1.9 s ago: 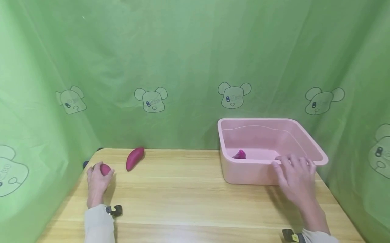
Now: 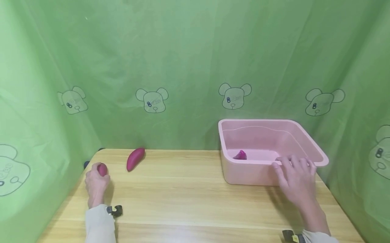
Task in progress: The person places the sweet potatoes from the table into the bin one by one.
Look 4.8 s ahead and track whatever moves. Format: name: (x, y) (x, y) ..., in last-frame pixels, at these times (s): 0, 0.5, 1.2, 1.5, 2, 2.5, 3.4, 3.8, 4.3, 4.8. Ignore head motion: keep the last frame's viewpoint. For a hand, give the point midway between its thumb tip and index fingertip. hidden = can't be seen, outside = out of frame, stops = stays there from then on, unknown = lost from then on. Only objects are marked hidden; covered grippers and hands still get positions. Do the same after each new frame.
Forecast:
purple sweet potato: (102, 171) (100, 167) (98, 161) (99, 160) (100, 157) (103, 155) (106, 152) (107, 152) (110, 151) (112, 151)
left hand: (114, 170) (112, 164) (111, 159) (111, 157) (112, 155) (115, 153) (118, 150) (120, 149) (123, 149) (125, 148)

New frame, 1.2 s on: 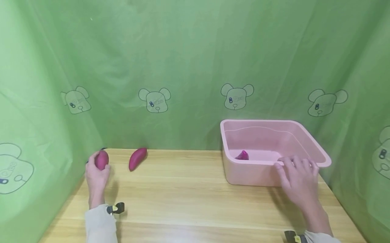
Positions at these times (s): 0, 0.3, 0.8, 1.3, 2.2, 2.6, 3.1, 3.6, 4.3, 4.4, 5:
purple sweet potato: (101, 161) (102, 159) (103, 156) (106, 155) (108, 152) (110, 151) (113, 150) (115, 150) (117, 149) (118, 149) (125, 148)
left hand: (113, 158) (113, 156) (115, 154) (117, 153) (121, 149) (122, 149) (126, 148) (128, 148) (130, 147) (131, 146) (138, 145)

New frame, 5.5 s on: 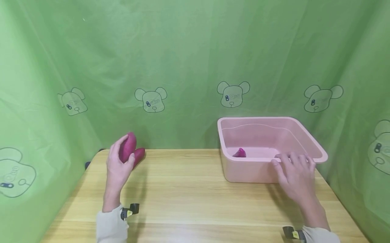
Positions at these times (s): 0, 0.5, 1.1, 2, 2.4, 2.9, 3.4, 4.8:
purple sweet potato: (127, 147) (132, 147) (135, 147) (140, 147) (143, 147) (144, 147) (145, 147) (151, 147)
left hand: (141, 145) (145, 144) (149, 144) unknown

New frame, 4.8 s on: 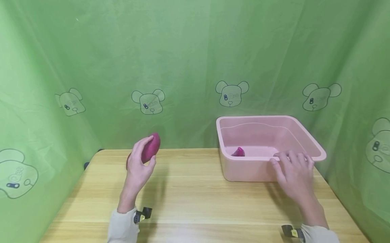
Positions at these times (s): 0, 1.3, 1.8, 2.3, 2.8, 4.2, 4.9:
purple sweet potato: (150, 148) (156, 149) (158, 149) (160, 150) (163, 150) (174, 149) (177, 150)
left hand: (164, 146) (170, 148) (173, 149) (174, 149) (177, 149) (187, 149) (190, 149)

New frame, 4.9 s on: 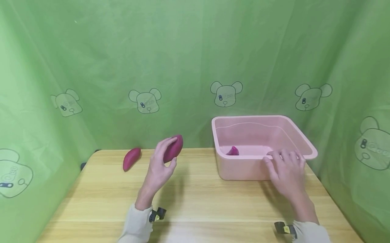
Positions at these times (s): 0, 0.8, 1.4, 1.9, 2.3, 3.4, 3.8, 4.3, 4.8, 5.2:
purple sweet potato: (172, 148) (177, 150) (181, 149) (185, 150) (187, 150) (194, 150) (197, 150) (203, 151) (208, 151) (212, 151)
left hand: (186, 148) (190, 149) (195, 149) (198, 149) unknown

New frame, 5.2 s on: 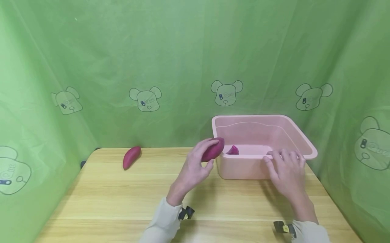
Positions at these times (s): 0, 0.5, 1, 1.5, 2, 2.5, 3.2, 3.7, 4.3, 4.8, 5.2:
purple sweet potato: (212, 150) (216, 151) (221, 151) (227, 150) (233, 148) (237, 148) (245, 147) (248, 146) (244, 148) hidden hidden
left hand: (225, 150) (228, 152) (232, 152) (238, 151) (243, 149) (247, 147) (255, 147) (258, 146) (254, 147) (252, 148) (249, 148)

